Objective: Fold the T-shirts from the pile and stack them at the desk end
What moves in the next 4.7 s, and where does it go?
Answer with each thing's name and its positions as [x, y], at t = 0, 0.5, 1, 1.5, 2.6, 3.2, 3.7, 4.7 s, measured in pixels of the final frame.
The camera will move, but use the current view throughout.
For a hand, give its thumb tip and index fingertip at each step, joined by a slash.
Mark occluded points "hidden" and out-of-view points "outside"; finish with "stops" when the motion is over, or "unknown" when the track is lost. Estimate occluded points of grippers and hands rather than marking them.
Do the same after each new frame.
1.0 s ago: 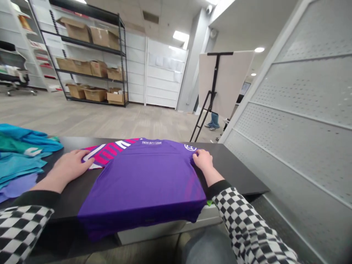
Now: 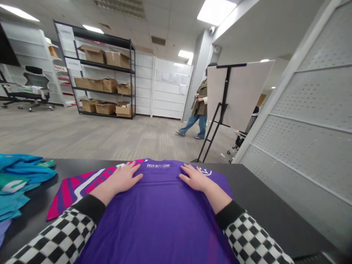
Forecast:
left hand: [141, 175]/[139, 166] [137, 180]/[135, 167] [126, 172]/[126, 167] [114, 182]/[113, 176] [152, 178]/[150, 166] [150, 174]/[147, 163] stops
right hand: [180, 175]/[181, 167] [184, 175]/[185, 166] [215, 173]/[214, 172] unknown

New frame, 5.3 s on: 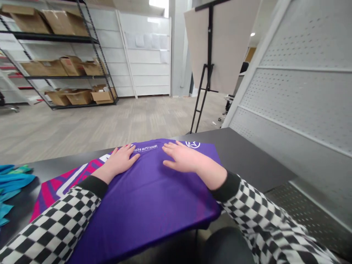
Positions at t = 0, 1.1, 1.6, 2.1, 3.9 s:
purple T-shirt with pink striped sleeve: [146, 191] [146, 191] [146, 191] [146, 191] [143, 200]
left hand: [139, 154]/[135, 146] [83, 223]/[87, 205] [81, 224]/[87, 209] [73, 241]/[83, 228] [64, 207]/[68, 204]

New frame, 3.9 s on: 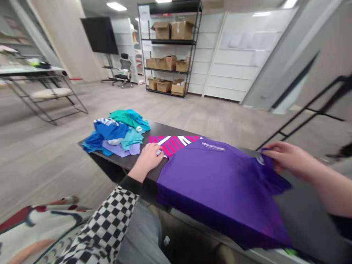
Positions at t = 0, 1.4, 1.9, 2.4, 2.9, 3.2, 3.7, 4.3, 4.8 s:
purple T-shirt with pink striped sleeve: [215, 180] [197, 177] [201, 176] [198, 176] [202, 178] [203, 176] [203, 175] stops
left hand: [163, 152]/[163, 152] [174, 152]/[171, 155] [189, 155]/[184, 156] [173, 150]/[168, 146] [190, 157]/[187, 159] [198, 151]/[190, 151] [199, 171]/[196, 169] [238, 238]/[233, 239] [238, 234]/[226, 242]
right hand: [255, 146]/[259, 151] [230, 154]/[226, 150] [229, 153]/[225, 149] [229, 153]/[225, 148] [229, 153]/[225, 149] [228, 153]/[224, 148] [225, 151]/[223, 147] stops

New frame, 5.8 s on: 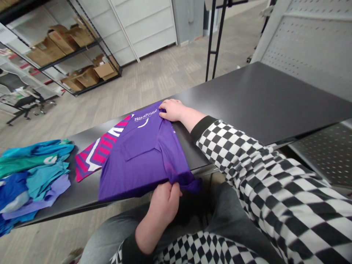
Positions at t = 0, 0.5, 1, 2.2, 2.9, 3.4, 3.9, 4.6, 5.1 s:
purple T-shirt with pink striped sleeve: [143, 153] [144, 153] [144, 151] [147, 151] [147, 152] [152, 155] [146, 154] [153, 158] [154, 156]
left hand: [176, 181]/[181, 197] [175, 190]/[174, 203] [178, 207]/[180, 203] [130, 155]/[125, 147] [137, 156]/[130, 144] [82, 156]/[82, 162] [85, 156]/[77, 153] [162, 132]/[161, 119] [121, 126]/[128, 125]
right hand: [160, 114]/[159, 110] [157, 111]/[158, 110] [158, 112]/[159, 104] [168, 101]/[165, 104] [162, 109]/[157, 108] [162, 104]/[158, 99] [177, 104]/[167, 94] [175, 105]/[166, 100] [168, 121]/[169, 122]

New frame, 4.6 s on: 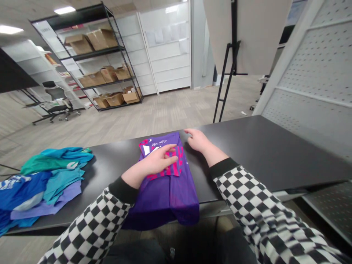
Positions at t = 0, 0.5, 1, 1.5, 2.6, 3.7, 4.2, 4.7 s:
left hand: [178, 159]/[177, 147] [139, 146]/[145, 147] [144, 141]/[143, 143] [147, 140]/[143, 143] [161, 160]/[164, 149] [170, 162]/[177, 154] [169, 162]/[173, 164] [163, 163]/[168, 158]
right hand: [190, 138]/[182, 131] [181, 149]/[182, 151] [188, 149]/[188, 150] [187, 146]/[187, 149] [190, 145]/[192, 146] [180, 144]/[182, 140] [178, 150]/[175, 148] [177, 159]/[179, 157]

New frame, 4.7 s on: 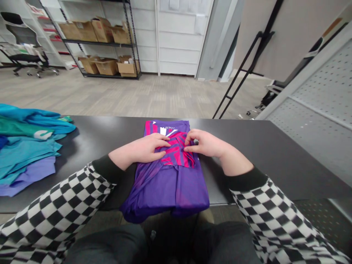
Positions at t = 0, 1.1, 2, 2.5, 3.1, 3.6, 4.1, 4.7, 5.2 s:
purple T-shirt with pink striped sleeve: [167, 169] [171, 168] [166, 174] [169, 170] [169, 168] [169, 167] [169, 168] [171, 169] [170, 189]
left hand: [168, 152]/[173, 148] [105, 227]/[110, 232] [128, 252]/outside [158, 263]/outside outside [140, 213]/[137, 220] [148, 221]/[147, 220] [149, 235]/[148, 232] [145, 252]/[143, 244]
right hand: [184, 150]/[187, 148] [178, 150]/[178, 152] [150, 162]/[154, 160] [151, 163]/[152, 160] [157, 155]/[150, 158] [154, 158]/[151, 159] [154, 158]/[152, 157] unknown

